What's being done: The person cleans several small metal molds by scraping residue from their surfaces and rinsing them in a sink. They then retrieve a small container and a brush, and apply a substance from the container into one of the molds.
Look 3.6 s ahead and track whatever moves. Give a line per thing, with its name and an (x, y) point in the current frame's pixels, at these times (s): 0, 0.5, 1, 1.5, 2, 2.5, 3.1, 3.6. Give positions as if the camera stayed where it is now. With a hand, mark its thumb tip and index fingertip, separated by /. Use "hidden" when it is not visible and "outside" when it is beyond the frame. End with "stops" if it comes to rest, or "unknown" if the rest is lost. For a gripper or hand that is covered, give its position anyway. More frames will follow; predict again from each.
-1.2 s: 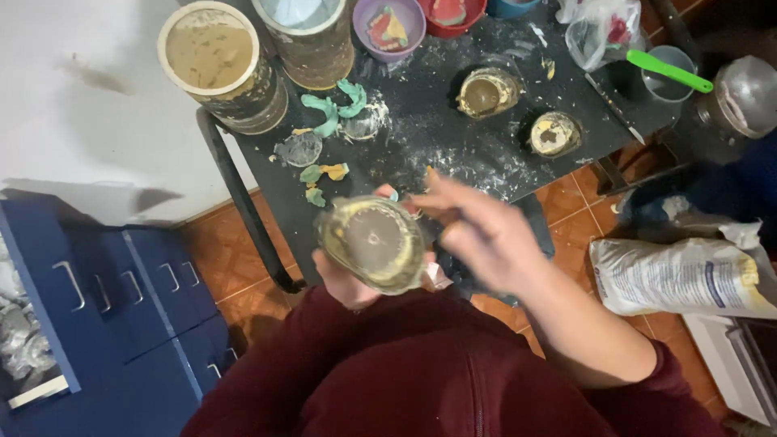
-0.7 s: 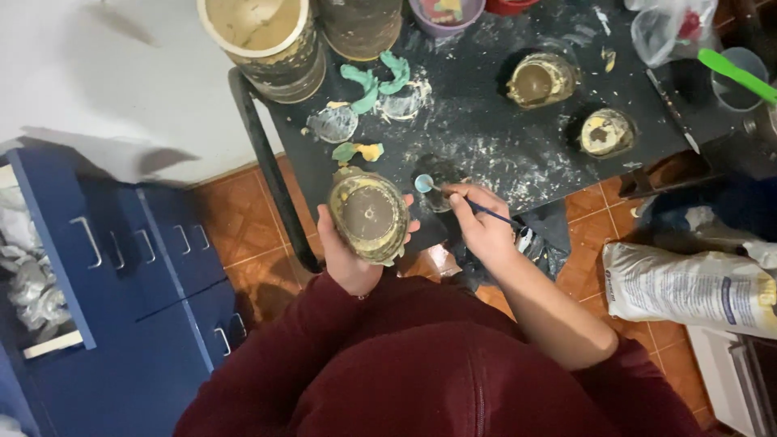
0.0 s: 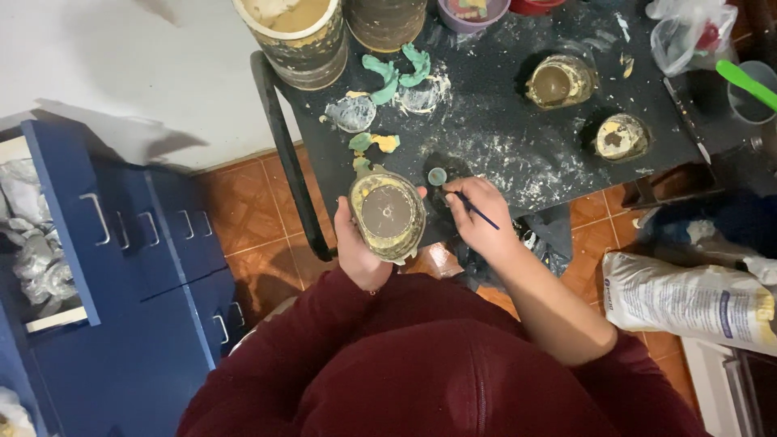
large oval metal mold with plaster: (387, 214) (392, 215) (418, 219) (423, 218) (418, 216) (393, 212) (406, 217) (407, 219)
thin blue-handled brush: (471, 206) (484, 200) (479, 233) (499, 250) (485, 274) (467, 199) (458, 238) (453, 256)
left hand: (340, 196)/(395, 179) (356, 193)/(393, 187) (379, 190)/(424, 182) (383, 189)/(428, 188) (376, 189)/(421, 184) (374, 205)/(391, 188) (367, 191)/(413, 182) (372, 193)/(418, 192)
right hand: (450, 196)/(449, 190) (453, 191)/(452, 180) (445, 214)/(443, 208) (460, 228)/(460, 228) (454, 250)/(449, 250) (447, 191)/(446, 185) (431, 218)/(425, 207) (424, 237)/(419, 223)

